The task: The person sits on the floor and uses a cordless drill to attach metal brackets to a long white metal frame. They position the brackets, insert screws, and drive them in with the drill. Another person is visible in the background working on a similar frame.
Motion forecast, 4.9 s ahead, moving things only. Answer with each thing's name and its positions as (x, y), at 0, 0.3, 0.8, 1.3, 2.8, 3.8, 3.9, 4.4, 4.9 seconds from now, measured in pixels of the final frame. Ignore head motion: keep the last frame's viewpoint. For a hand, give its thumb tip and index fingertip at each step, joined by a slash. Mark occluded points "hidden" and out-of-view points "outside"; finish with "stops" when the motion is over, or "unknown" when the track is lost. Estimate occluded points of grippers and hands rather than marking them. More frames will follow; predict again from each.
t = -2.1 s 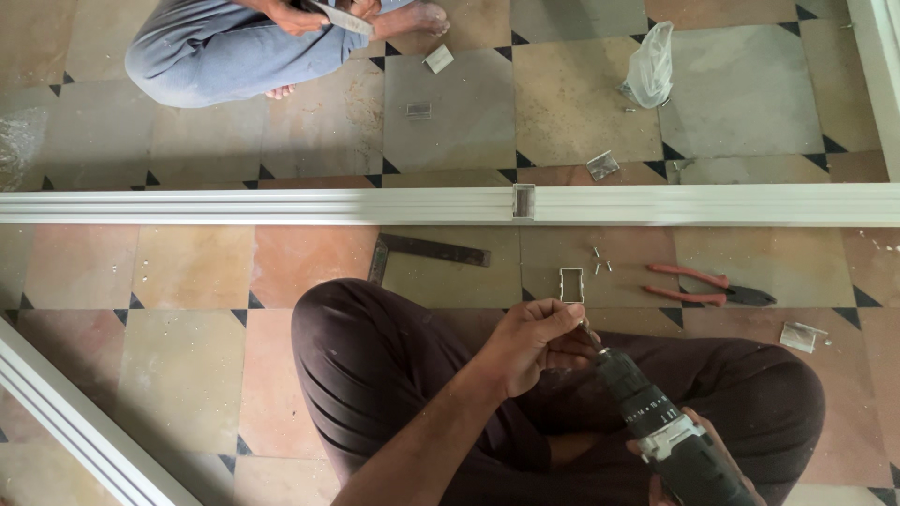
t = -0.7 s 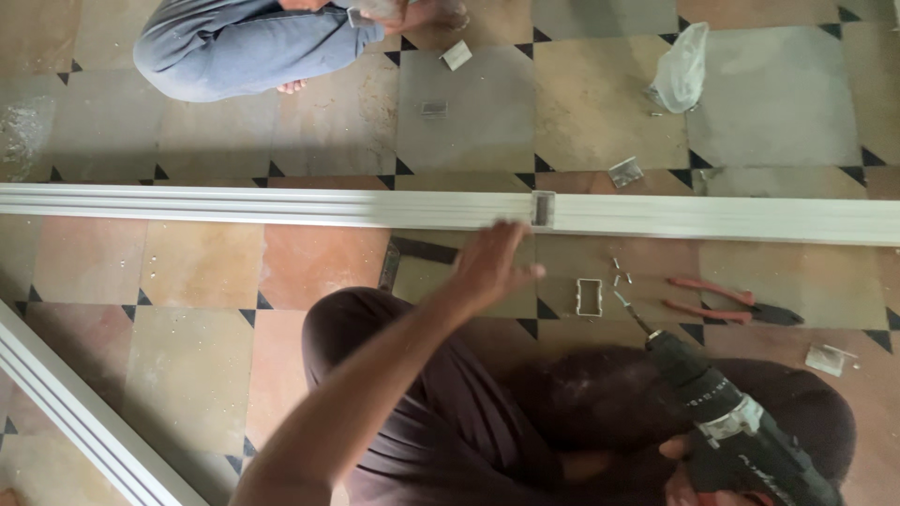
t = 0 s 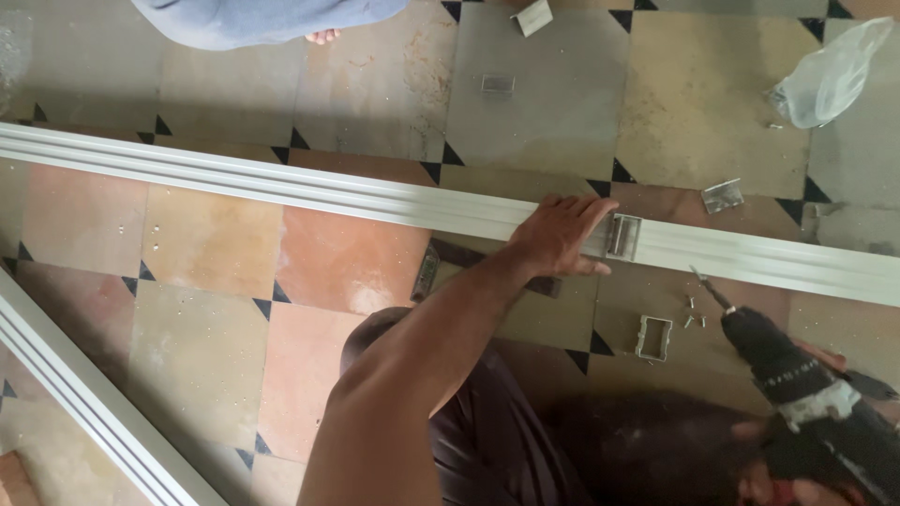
red and black cordless drill: (823, 415) (823, 386) (835, 381) (831, 374) (764, 296) (753, 284) (753, 282) (729, 247) (730, 237)
small silver screw: (696, 273) (684, 255) (691, 251) (687, 252) (630, 238) (628, 234) (625, 234) (619, 223) (614, 219)
left hand: (604, 274)/(611, 202) (608, 274)/(611, 209) (610, 271)/(613, 211) (611, 272)/(613, 214) (603, 273)/(606, 216) stops
right hand: (775, 457)/(766, 413) (784, 439)/(777, 392) (792, 428)/(780, 399) (800, 429)/(785, 395) (737, 329)/(727, 324) (716, 318)/(717, 306) (709, 315)/(717, 303) (695, 279)/(711, 256) (702, 277)/(719, 277)

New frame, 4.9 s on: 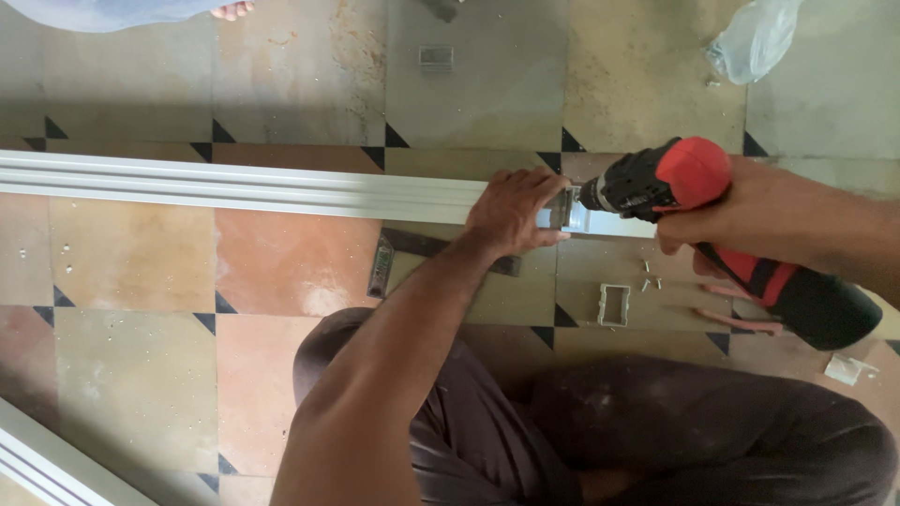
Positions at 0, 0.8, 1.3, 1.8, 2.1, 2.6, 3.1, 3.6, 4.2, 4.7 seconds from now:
red and black cordless drill: (689, 200) (684, 201) (680, 196) (678, 197) (674, 201) (670, 201) stops

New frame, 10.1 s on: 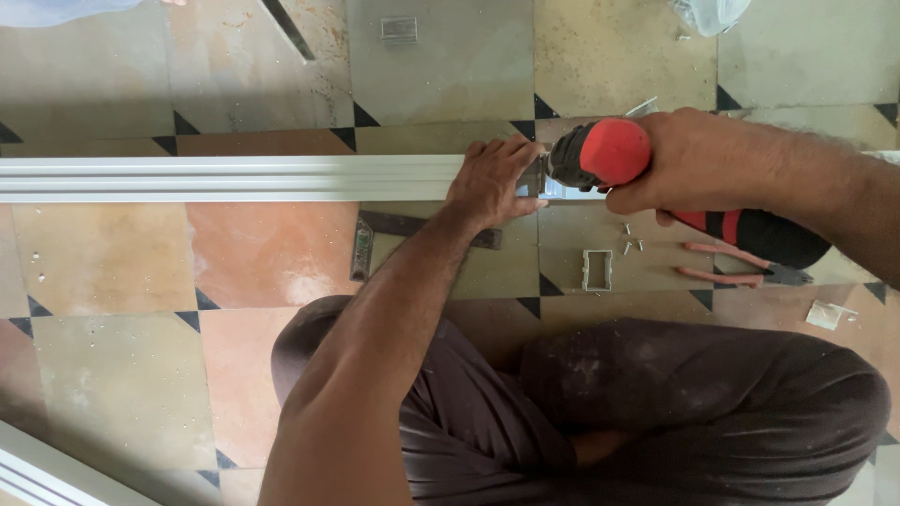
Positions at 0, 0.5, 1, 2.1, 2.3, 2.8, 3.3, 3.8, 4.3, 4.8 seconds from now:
red and black cordless drill: (620, 166) (624, 161) (620, 162) (616, 160) (607, 168) (606, 177) (708, 174) (690, 294) (682, 286) (666, 283)
right hand: (619, 212)/(626, 181) (620, 208)/(631, 183) (618, 208)/(605, 163) (622, 205)/(617, 176) (608, 209)/(608, 178) (613, 218)/(588, 159) (689, 225)/(682, 181) (680, 320)/(659, 300) (673, 314)/(644, 294) (651, 311)/(632, 281)

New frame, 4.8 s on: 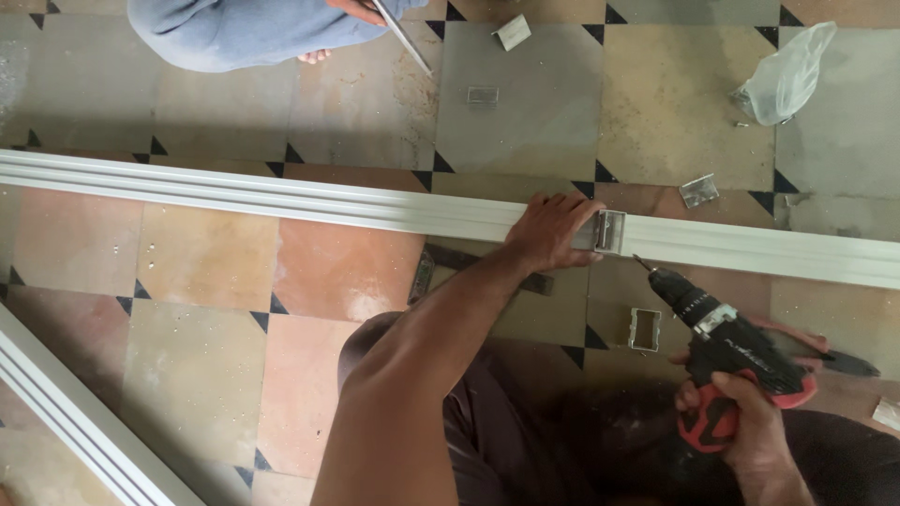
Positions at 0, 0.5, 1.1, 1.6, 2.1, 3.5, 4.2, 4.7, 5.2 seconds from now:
red and black cordless drill: (734, 354) (721, 346) (730, 345) (823, 389) (833, 378) (818, 409) (816, 410) (814, 402) (780, 397)
small silver screw: hidden hidden hidden hidden hidden (703, 278) (704, 293) (693, 260) (661, 271)
left hand: (598, 262)/(600, 204) (599, 260)/(600, 204) (598, 261)/(599, 206) (589, 256)/(590, 203) (592, 260)/(595, 181) (687, 260)/(689, 262) (699, 279)/(705, 279) (579, 266)/(565, 230) (599, 273)/(601, 203)
right hand: (716, 380)/(697, 349) (704, 374)/(673, 349) (718, 373)/(689, 345) (817, 416)/(787, 382) (824, 401)/(795, 363) (798, 437)/(764, 383) (798, 440)/(769, 383) (809, 433)/(760, 386) (763, 429)/(735, 386)

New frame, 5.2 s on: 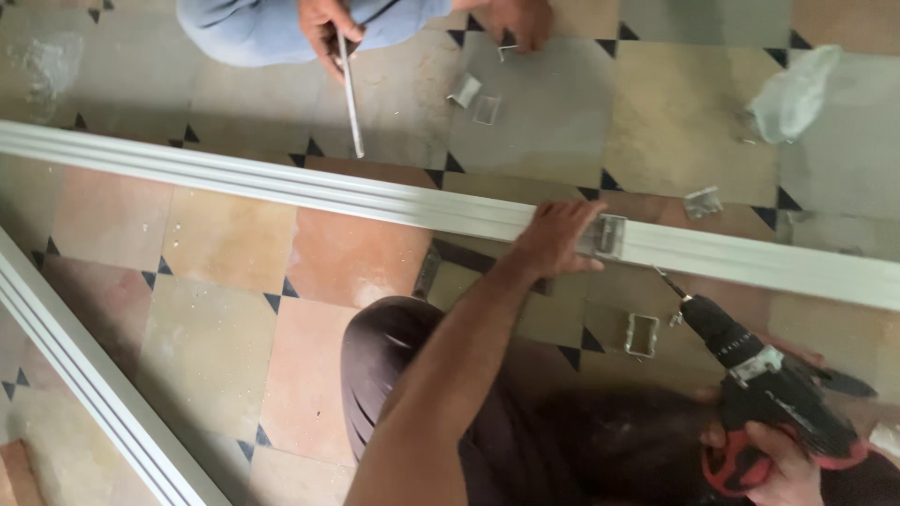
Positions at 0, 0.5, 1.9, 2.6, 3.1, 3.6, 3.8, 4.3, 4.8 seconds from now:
red and black cordless drill: (771, 396) (809, 363) (788, 305) (752, 286) (732, 268) (711, 250) (713, 251) (704, 246) (695, 245)
small silver screw: (658, 271) (662, 253) (633, 246) (618, 245) (618, 245) (610, 239) stops
right hand: (752, 427)/(727, 385) (788, 401)/(768, 363) (761, 339)/(750, 315) (720, 316)/(719, 297) (697, 301)/(715, 291) (678, 281)/(698, 257) (682, 282)/(702, 262) (678, 280)/(693, 266) (665, 277)/(689, 279)

